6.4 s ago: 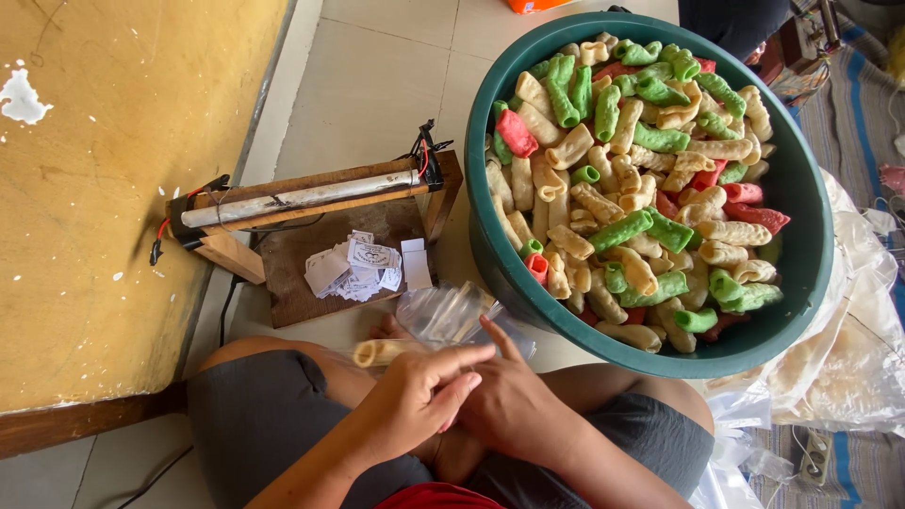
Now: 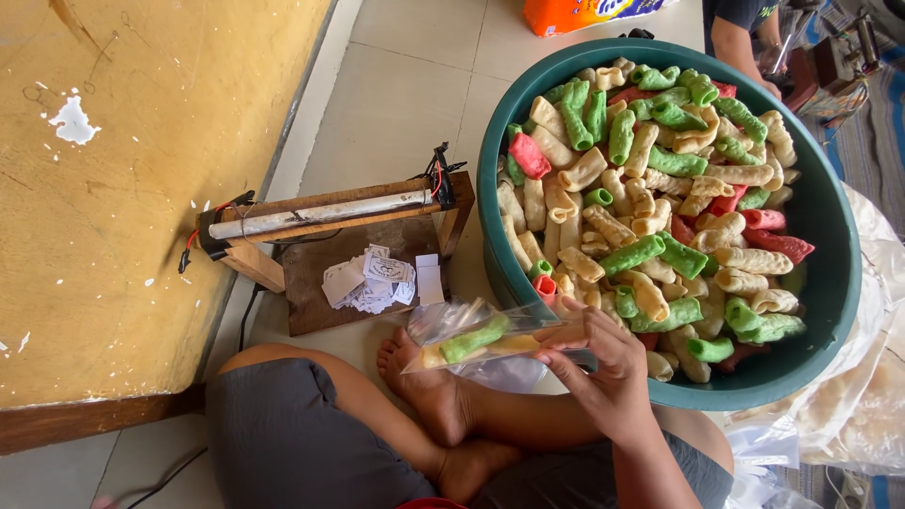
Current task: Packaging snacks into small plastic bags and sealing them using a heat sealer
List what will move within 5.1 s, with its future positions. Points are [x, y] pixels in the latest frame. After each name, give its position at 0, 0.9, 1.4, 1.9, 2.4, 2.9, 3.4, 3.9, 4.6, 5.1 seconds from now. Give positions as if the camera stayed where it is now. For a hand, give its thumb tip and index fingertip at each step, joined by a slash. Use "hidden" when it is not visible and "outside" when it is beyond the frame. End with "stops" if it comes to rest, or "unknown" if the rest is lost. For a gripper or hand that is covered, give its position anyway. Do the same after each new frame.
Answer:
small clear plastic bag of snacks: [478, 339] [451, 366] [397, 334] [432, 316] [438, 311] [432, 329] [431, 317] [410, 365] [314, 333] [336, 334]
red tube snack: [529, 156] [529, 156] [529, 156] [529, 156] [529, 156] [529, 156] [484, 206] [384, 382] [313, 339] [332, 334]
right hand: [539, 357]/[539, 351] [506, 360]/[521, 345] [695, 95]/[691, 83] [562, 117]/[535, 87] [562, 170]/[571, 158] [594, 182]/[591, 169] [530, 219]/[511, 221] [429, 408]/[425, 390] [437, 313]/[434, 292] [420, 297]/[416, 290]

